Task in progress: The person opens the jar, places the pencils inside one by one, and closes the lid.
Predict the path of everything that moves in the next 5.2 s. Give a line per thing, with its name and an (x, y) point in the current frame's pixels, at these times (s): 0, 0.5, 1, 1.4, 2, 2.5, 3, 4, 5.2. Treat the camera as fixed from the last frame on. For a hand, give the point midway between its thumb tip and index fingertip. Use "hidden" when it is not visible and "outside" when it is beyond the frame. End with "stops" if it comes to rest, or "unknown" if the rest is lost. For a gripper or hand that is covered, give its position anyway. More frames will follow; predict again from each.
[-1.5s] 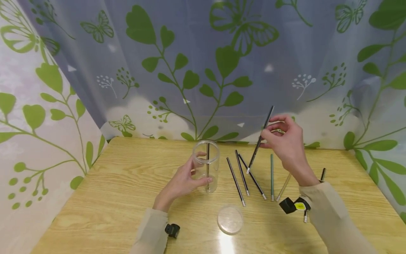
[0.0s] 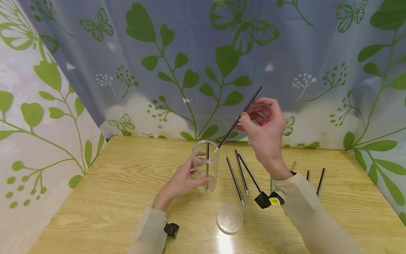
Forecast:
black striped pencil: (239, 119) (229, 130) (219, 138) (218, 140) (216, 149) (213, 158) (210, 164) (210, 167) (208, 167)
right hand: (245, 112) (234, 121) (222, 127) (221, 124) (216, 131) (210, 140) (211, 144) (210, 149) (234, 147)

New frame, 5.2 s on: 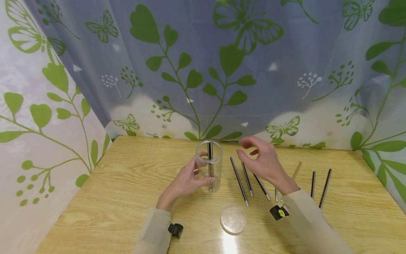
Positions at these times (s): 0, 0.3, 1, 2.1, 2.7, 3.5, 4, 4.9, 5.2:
black striped pencil: (258, 179) (258, 179) (258, 179) (259, 176) (264, 170) (266, 153) (264, 143) (248, 122) (241, 116)
right hand: (237, 147) (241, 148) (247, 157) (250, 161) (258, 153) (264, 139) (264, 131) (250, 112) (244, 106)

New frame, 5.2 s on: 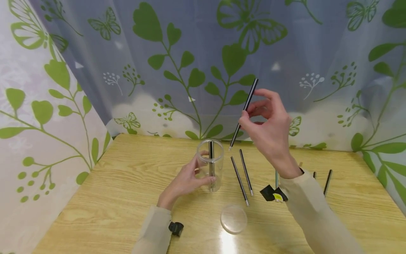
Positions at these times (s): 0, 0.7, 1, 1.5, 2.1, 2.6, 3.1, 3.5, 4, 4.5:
black striped pencil: (244, 115) (228, 118) (224, 122) (222, 132) (221, 137) (219, 149) (217, 160) (216, 164) stops
right hand: (246, 105) (231, 108) (226, 111) (222, 119) (220, 122) (218, 132) (214, 143) (215, 146) (217, 144) (234, 147)

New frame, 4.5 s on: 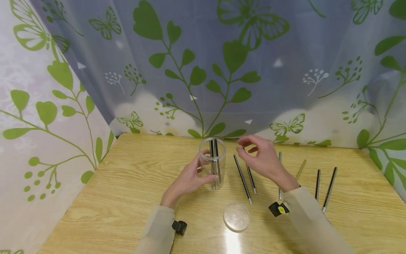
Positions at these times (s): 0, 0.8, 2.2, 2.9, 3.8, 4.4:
dark blue striped pencil: (250, 171) (250, 171) (250, 172) (257, 170) (259, 152) (253, 139)
right hand: (236, 145) (243, 153) (244, 159) (251, 154) (258, 138) (257, 126)

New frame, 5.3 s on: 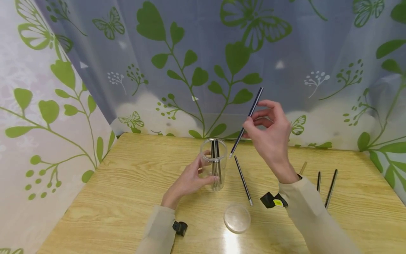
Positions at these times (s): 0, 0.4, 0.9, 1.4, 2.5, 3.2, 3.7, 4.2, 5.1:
dark blue striped pencil: (246, 123) (243, 120) (233, 127) (227, 133) (217, 152) (215, 162) (213, 165) stops
right hand: (250, 114) (249, 112) (237, 118) (231, 122) (217, 135) (215, 145) (213, 146) (215, 144) (235, 149)

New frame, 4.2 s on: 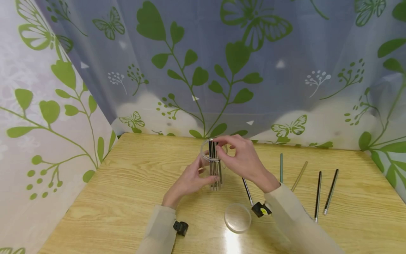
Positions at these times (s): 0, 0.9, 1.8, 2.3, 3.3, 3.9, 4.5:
black striped pencil: (246, 184) (246, 184) (246, 184) (244, 180) (253, 176) (261, 166) (265, 150)
right hand: (215, 144) (235, 149) (241, 163) (239, 171) (247, 166) (256, 157) (262, 145)

